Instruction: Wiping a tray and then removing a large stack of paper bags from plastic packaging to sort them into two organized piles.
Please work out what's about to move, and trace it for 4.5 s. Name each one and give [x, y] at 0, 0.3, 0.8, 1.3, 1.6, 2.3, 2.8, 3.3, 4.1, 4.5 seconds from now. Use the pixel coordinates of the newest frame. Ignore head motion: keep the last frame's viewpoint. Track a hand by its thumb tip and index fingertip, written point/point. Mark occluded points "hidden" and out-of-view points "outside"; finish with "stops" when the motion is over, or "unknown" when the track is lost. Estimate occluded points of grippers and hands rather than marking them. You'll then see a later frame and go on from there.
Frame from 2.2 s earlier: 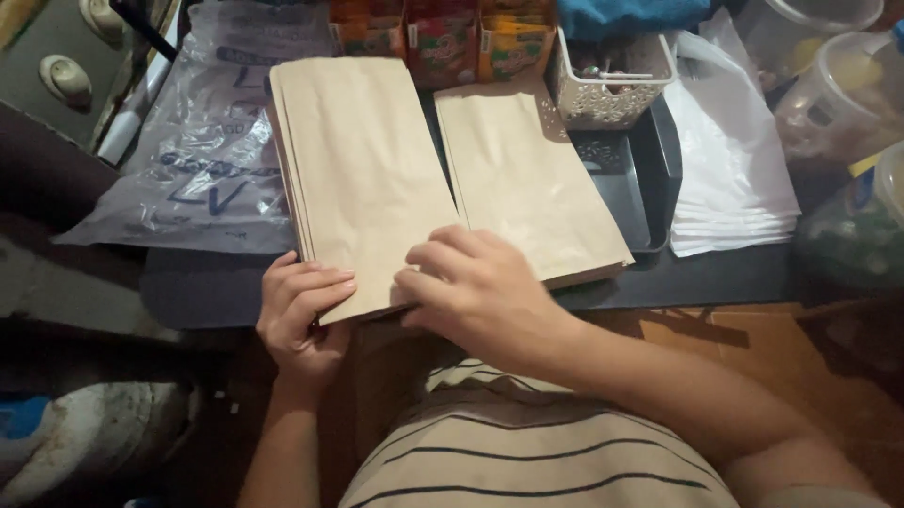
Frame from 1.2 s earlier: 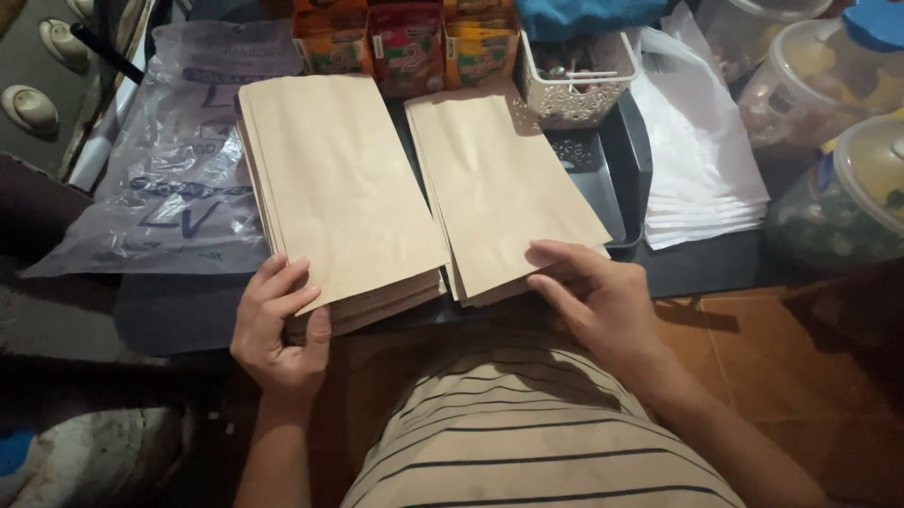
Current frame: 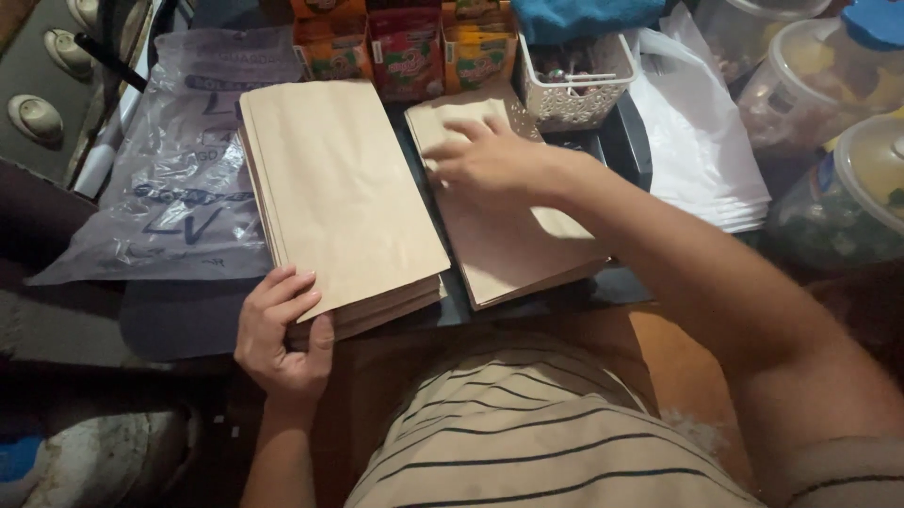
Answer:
brown paper bag: [343, 192] [343, 192] [343, 192] [343, 192] [328, 192] [458, 172] [516, 196] [499, 194] [492, 190] hidden
brown paper bag: hidden hidden hidden hidden hidden [339, 192] [339, 192] [339, 192] [344, 196] [521, 213]
left hand: [334, 305]/[321, 295] [322, 314]/[317, 298] [323, 311]/[317, 295] [323, 317]/[324, 295] [313, 324]/[319, 309] [333, 306]/[283, 265] [335, 307]/[329, 303] [328, 307]/[324, 305] [325, 313]/[274, 289] [336, 316]/[329, 298]
right hand: [451, 196]/[437, 185] [414, 173]/[422, 164] [586, 303]/[564, 206] [511, 281]/[515, 237] [346, 326]/[347, 287] [564, 264]/[582, 210] [581, 276]/[561, 258] [534, 281]/[543, 266] [479, 290]/[467, 269] [580, 304]/[575, 256]

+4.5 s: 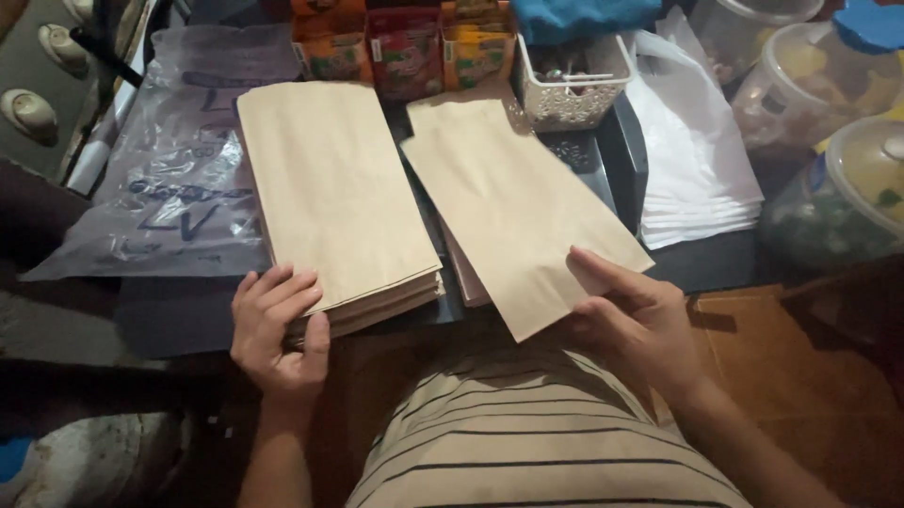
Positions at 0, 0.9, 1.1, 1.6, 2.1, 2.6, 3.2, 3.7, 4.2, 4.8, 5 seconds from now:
brown paper bag: [516, 212] [495, 187] [495, 187] [495, 187] [495, 187] [495, 187] hidden hidden hidden hidden hidden
brown paper bag: [336, 192] [336, 192] [336, 192] [331, 217] [325, 198] [328, 186] [500, 188] [503, 186] [495, 186] stops
left hand: [331, 314]/[324, 296] [331, 310]/[327, 311] [334, 318]/[332, 322] [330, 314]/[273, 301] [339, 313]/[294, 295] [335, 333]/[294, 307] [328, 310]/[317, 293] [326, 311]/[323, 288] [326, 312]/[322, 290] [338, 315]/[322, 289] [328, 306]/[328, 298]
right hand: [574, 302]/[569, 255] [528, 277]/[531, 252] [406, 318]/[400, 280] [382, 302]/[383, 302] [357, 310]/[373, 302] [364, 277]/[352, 275] [538, 303]/[532, 274] [530, 274]/[525, 251] [469, 287]/[461, 280] [348, 325]/[360, 289] [341, 317]/[354, 294]

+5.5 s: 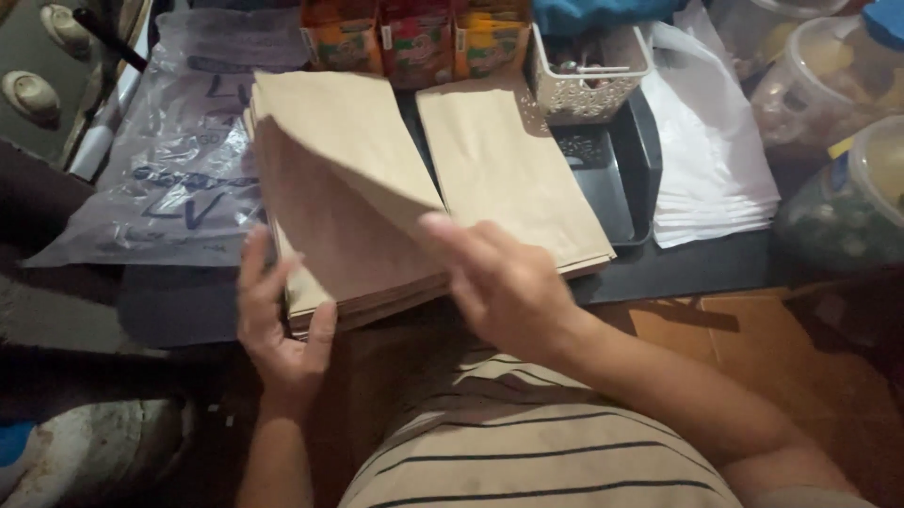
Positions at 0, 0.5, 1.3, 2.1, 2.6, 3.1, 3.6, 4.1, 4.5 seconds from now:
brown paper bag: [360, 162] [511, 185] [511, 184] [511, 184] [511, 184] hidden hidden hidden hidden
brown paper bag: hidden [348, 179] [348, 179] [339, 181] [337, 184] [516, 183] [508, 184] stops
left hand: [336, 297]/[287, 261] [345, 303]/[337, 277] [358, 309]/[329, 279] [351, 312]/[305, 274] [344, 298]/[257, 239] [358, 306]/[341, 274] [361, 305]/[345, 276] [353, 304]/[340, 279] [352, 305]/[333, 277]
right hand: [456, 265]/[428, 230] [540, 276]/[531, 245] [533, 284]/[524, 256] [362, 305]/[348, 294] [397, 264]/[379, 265] [562, 265]/[556, 233] [562, 269]/[564, 240] [394, 274]/[398, 270] [373, 288]/[375, 285]

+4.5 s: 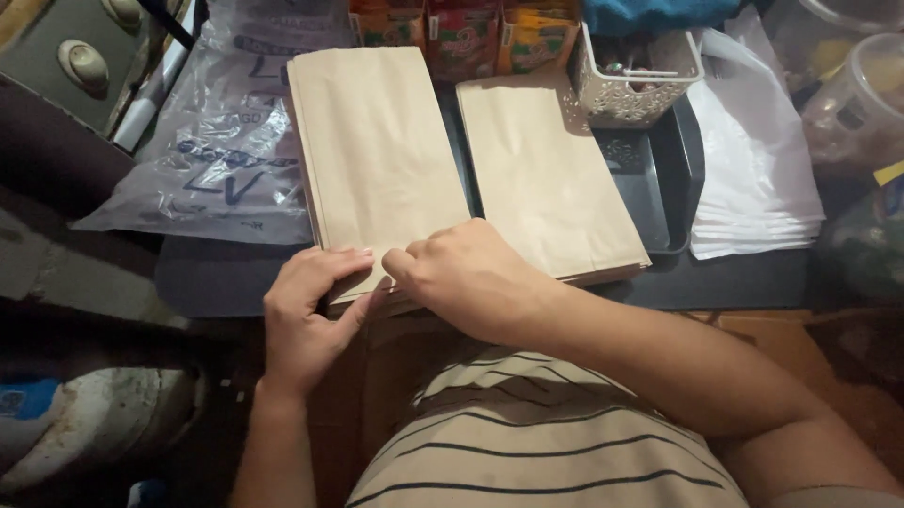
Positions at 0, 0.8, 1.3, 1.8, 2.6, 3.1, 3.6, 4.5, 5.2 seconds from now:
brown paper bag: [379, 164] [392, 154] [555, 178] [555, 180] [560, 174] [560, 174] hidden hidden hidden
brown paper bag: hidden hidden [382, 171] [382, 171] [382, 171] [405, 196] [555, 167] [548, 174] [548, 174]
left hand: [386, 291]/[371, 262] [373, 284]/[305, 210] [373, 287]/[365, 240] [378, 291]/[373, 251] [339, 289]/[367, 275] [488, 295]/[344, 208] [574, 231]/[614, 185] [567, 286]/[578, 234] [372, 292]/[364, 300]
right hand: [409, 275]/[412, 273] [417, 266]/[378, 244] [593, 263]/[587, 240] [615, 266]/[613, 240] [479, 287]/[479, 267] [514, 287]/[504, 271] [706, 279]/[678, 261] [614, 264]/[610, 232] [612, 263]/[617, 230]

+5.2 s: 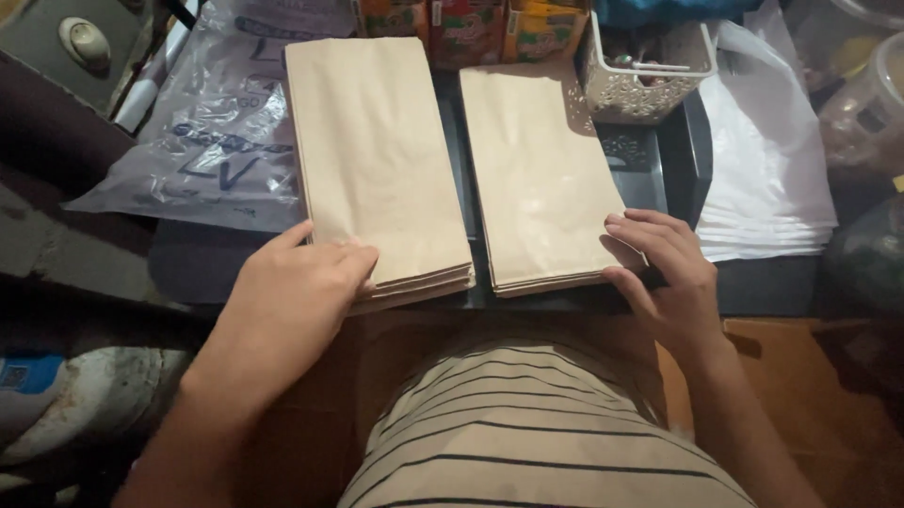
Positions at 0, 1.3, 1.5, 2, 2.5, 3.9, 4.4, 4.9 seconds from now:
brown paper bag: [376, 158] [549, 168] [547, 167] [549, 176] [549, 176] [549, 176] hidden hidden
brown paper bag: hidden [380, 161] [380, 161] [380, 161] [380, 161] [511, 122] [542, 169] [549, 171]
left hand: [354, 284]/[346, 293] [603, 259]/[620, 234] [609, 260]/[620, 237] [337, 273]/[341, 278] [317, 299]/[318, 302] [528, 206]/[540, 176] [608, 274]/[623, 258] [463, 271]/[478, 233]
right hand: [603, 264]/[609, 230] [641, 291]/[662, 208] [623, 278]/[627, 211] [623, 249]/[618, 225] [618, 252]/[618, 227] [621, 254]/[620, 230] [617, 273]/[631, 209] [616, 257]/[610, 224]

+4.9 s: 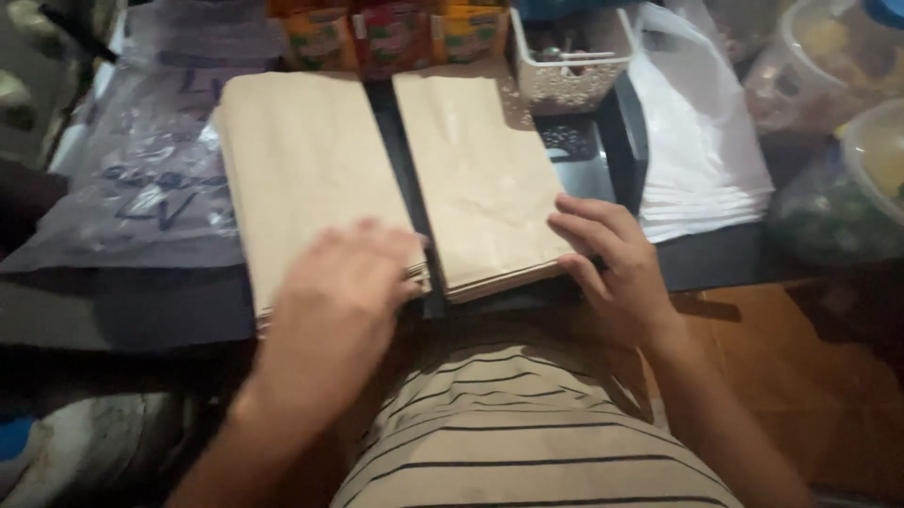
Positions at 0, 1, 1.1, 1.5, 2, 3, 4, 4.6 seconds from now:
brown paper bag: [318, 181] [311, 176] [312, 179] [301, 188] [448, 183] [478, 172] stops
left hand: [406, 285]/[415, 245] [322, 300]/[322, 305] [319, 300]/[319, 312] [260, 274]/[275, 261] [503, 274]/[500, 264] [360, 291]/[348, 235] [297, 319]/[282, 307] [299, 307]/[286, 323]
right hand: [560, 251]/[552, 218] [558, 251]/[554, 216] [559, 250]/[554, 216] [563, 250]/[558, 216] [563, 252]/[571, 202] [562, 250]/[552, 216] stops

